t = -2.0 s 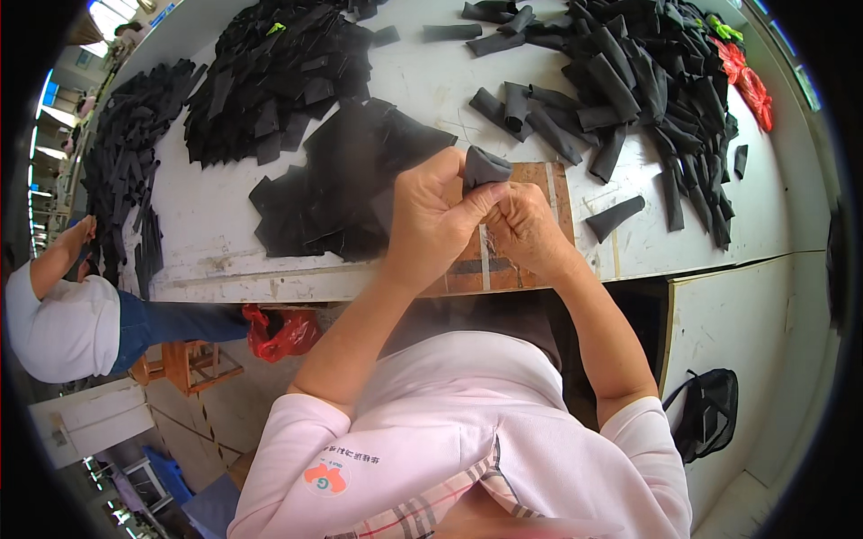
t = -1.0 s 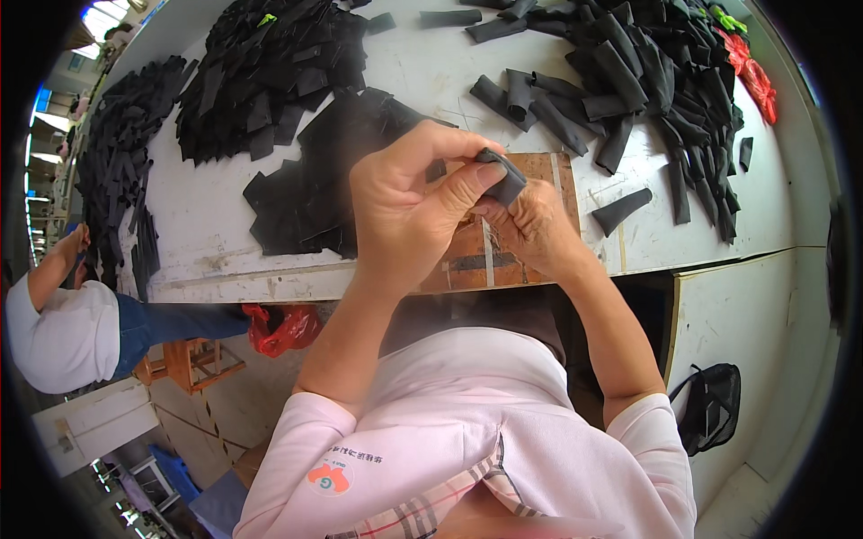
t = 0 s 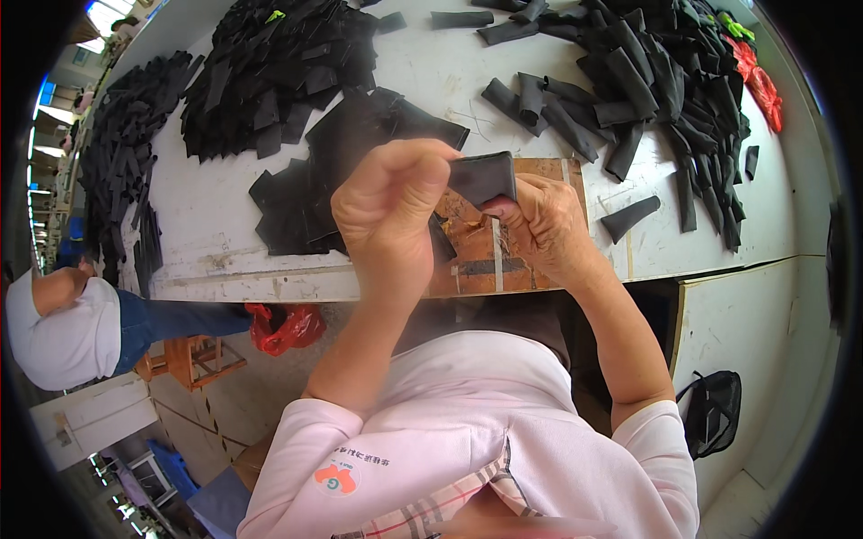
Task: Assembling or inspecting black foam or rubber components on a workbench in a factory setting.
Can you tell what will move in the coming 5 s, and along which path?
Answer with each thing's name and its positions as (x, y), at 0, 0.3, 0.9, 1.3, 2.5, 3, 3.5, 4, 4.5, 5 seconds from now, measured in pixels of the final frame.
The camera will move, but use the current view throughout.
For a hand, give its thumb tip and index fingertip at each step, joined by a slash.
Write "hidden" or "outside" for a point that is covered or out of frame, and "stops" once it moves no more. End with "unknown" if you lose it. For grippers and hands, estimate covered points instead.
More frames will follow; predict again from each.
black fabric sleeve: (480, 178) (584, 68) (602, 93) stops
black fabric sleeve: (441, 243) (427, 240) (426, 238) (462, 278) (447, 248) (461, 236) (489, 260) (498, 246) (488, 168) (496, 165)
left hand: (430, 166)/(438, 155) (455, 243)/(423, 213) (411, 226)/(394, 222) (441, 265)/(438, 255) (450, 268)/(451, 263) (435, 258)/(430, 232) (478, 284)/(472, 235) (474, 240)/(473, 197) (455, 162)/(502, 136) (498, 181)/(497, 157)
right hand: (481, 205)/(497, 204) (600, 60)/(564, 111) (460, 256)/(472, 267) (452, 282)/(462, 266) (473, 273)/(474, 267) (471, 258)/(473, 273) (507, 260)/(506, 261) (527, 203)/(523, 221) (505, 154)/(501, 183) (494, 195)/(518, 179)

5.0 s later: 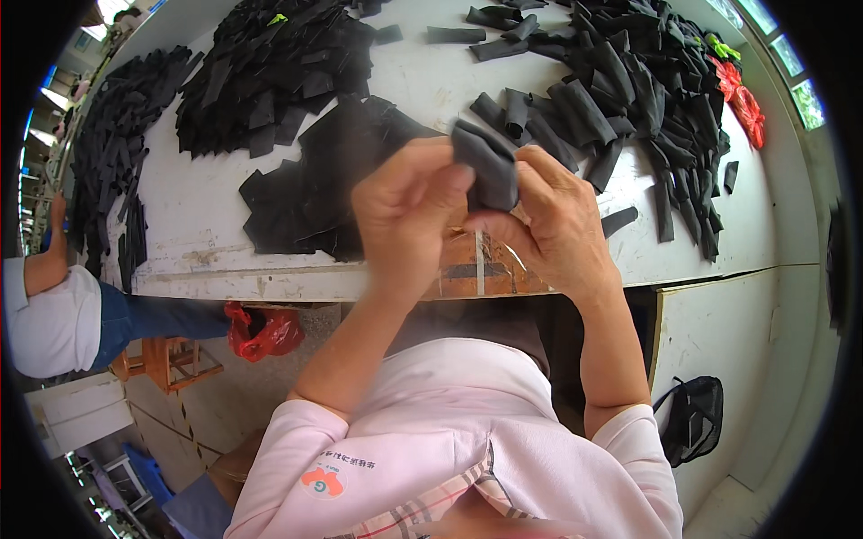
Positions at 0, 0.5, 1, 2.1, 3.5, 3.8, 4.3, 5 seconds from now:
black fabric sleeve: (485, 167) (503, 183) (457, 168) (654, 54) hidden hidden hidden hidden
black fabric sleeve: hidden hidden hidden (440, 143) (453, 251) (444, 265) (433, 236) (447, 273)
left hand: (486, 184)/(487, 162) (519, 200)/(513, 191) (394, 145)/(414, 135) (452, 153)/(436, 143) (446, 269)/(438, 264) (428, 259)/(435, 255) (430, 258)/(423, 252) (432, 285)/(431, 242)
right hand: (482, 197)/(504, 185) (481, 222)/(484, 224) (474, 208)/(493, 200) (625, 58)/(564, 80) (443, 264)/(466, 263) (452, 277)/(465, 269) (450, 266)/(450, 256) (458, 261)/(457, 273)

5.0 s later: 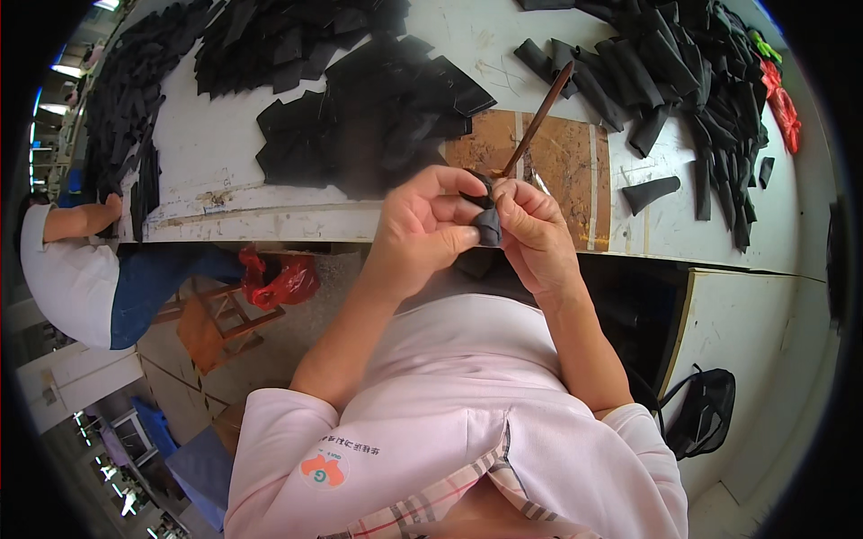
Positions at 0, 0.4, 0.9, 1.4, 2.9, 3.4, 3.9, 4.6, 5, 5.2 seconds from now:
black fabric sleeve: (485, 212) (514, 168) (559, 99) (523, 105) (557, 107) (508, 111) hidden hidden hidden hidden
black fabric sleeve: hidden hidden hidden hidden hidden hidden (433, 67) (489, 229) (497, 262) (488, 227)
left hand: (468, 223)/(470, 177) (505, 176)/(502, 150) (531, 36)/(612, 2) (494, 105)/(517, 97) (571, 105)/(564, 86) (473, 74)/(483, 66) (463, 91)/(445, 88) (461, 210)/(445, 166) (481, 199)/(485, 194) (468, 206)/(470, 203)
right hand: (498, 199)/(496, 214) (527, 169)/(542, 175) (612, 23)/(584, 71) (541, 101)/(535, 132) (526, 145)/(533, 146) (509, 178)/(539, 160) (645, 65)/(600, 80) (485, 207)/(493, 216) (488, 242)/(497, 234) (489, 212)/(498, 187)

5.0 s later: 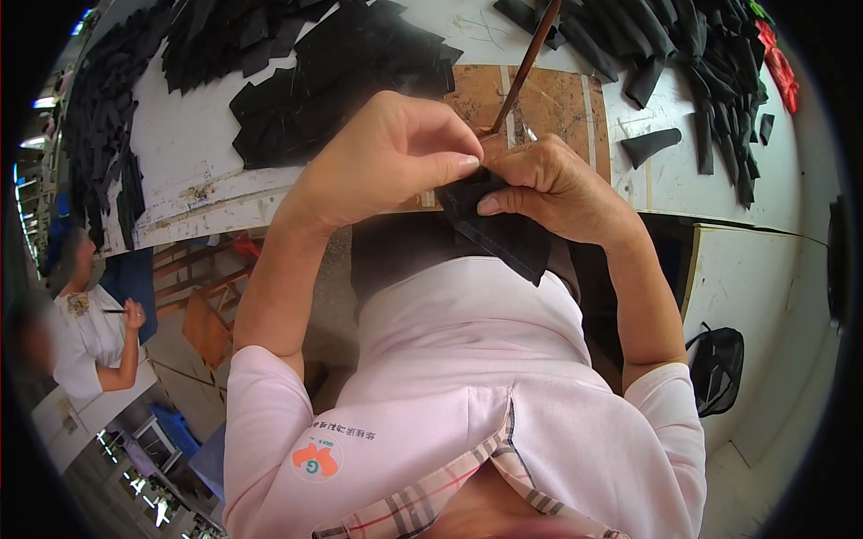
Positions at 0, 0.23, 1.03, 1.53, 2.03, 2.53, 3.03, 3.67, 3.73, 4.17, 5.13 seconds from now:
black fabric sleeve: (494, 224) (481, 188) (492, 146) (488, 107) (496, 134) (541, 80) (514, 44) (494, 70) (507, 81) (518, 38) (539, 66)
left hand: (471, 157)/(475, 152) (457, 167)/(459, 163) (475, 149)/(474, 127) (462, 137)/(460, 123) (499, 152)/(482, 106) (499, 66)/(493, 24) (480, 31)/(496, 28) (458, 58)/(489, 38) (477, 67)/(500, 51) (514, 51)/(508, 33) (551, 86)/(550, 74)
right hand: (482, 204)/(491, 194) (481, 172)/(489, 144) (510, 142)/(508, 139) (499, 127)/(500, 143) (534, 127)/(535, 136) (582, 46)/(579, 73) (541, 18)/(535, 58) (506, 43)/(515, 80) (519, 45)/(517, 87) (530, 60)/(549, 59) (521, 103)/(523, 105)

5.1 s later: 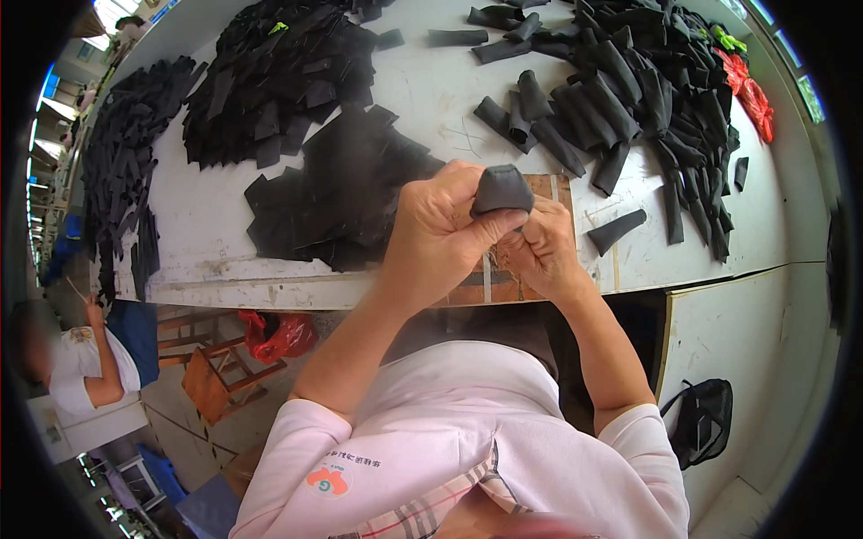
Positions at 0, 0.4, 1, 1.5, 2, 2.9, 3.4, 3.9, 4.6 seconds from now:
black fabric sleeve: (502, 191) (485, 198) (462, 188) hidden hidden hidden hidden hidden hidden
black fabric sleeve: hidden hidden hidden (419, 167) (450, 278) (460, 275) (451, 303) (459, 302) (412, 248)
left hand: (509, 213)/(508, 203) (457, 178)/(477, 161) (422, 169)/(437, 161) (422, 187)/(422, 184) (437, 330)/(447, 328) (421, 307)/(422, 297) (424, 303)/(436, 311) (433, 307)/(437, 306) (425, 286)/(415, 277)
right hand: (488, 224)/(491, 223) (479, 230)/(488, 220) (468, 234)/(492, 230) (535, 212)/(512, 241) (444, 259)/(433, 276) (451, 290)/(461, 287) (479, 303)/(466, 281) (471, 306)/(464, 295) (449, 285)/(449, 278)

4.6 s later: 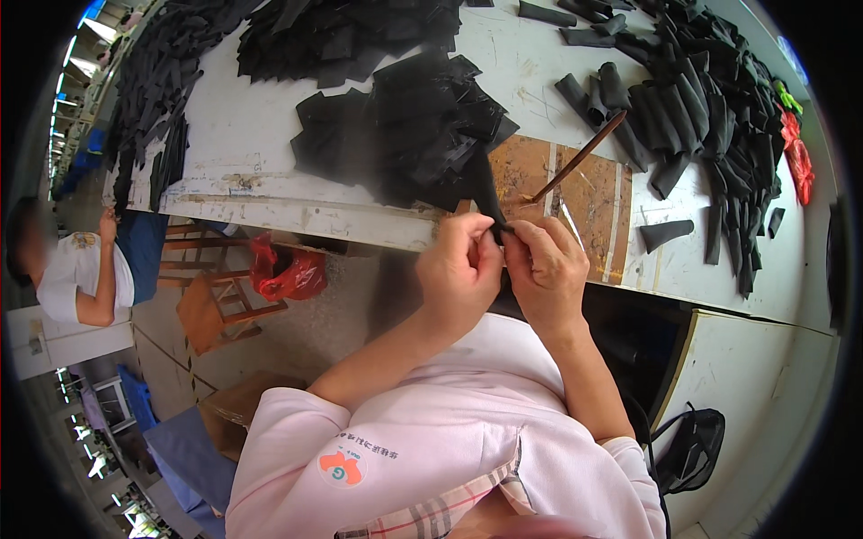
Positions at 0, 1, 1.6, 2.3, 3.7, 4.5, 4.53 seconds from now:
black fabric sleeve: (483, 191) (498, 186) (493, 215) (517, 284) (595, 146) (568, 146) (568, 150)
left hand: (487, 234)/(482, 220) (481, 226)/(482, 209) (486, 228)/(482, 199) (523, 290)/(546, 242) (566, 148)/(571, 117) (542, 145)/(548, 130) (548, 152)/(552, 137)
right hand: (511, 239)/(515, 231) (515, 231)/(524, 223) (514, 226)/(515, 222) (544, 231)/(536, 239) (598, 128)/(582, 156) (550, 189)/(580, 180) (549, 192)/(578, 186)

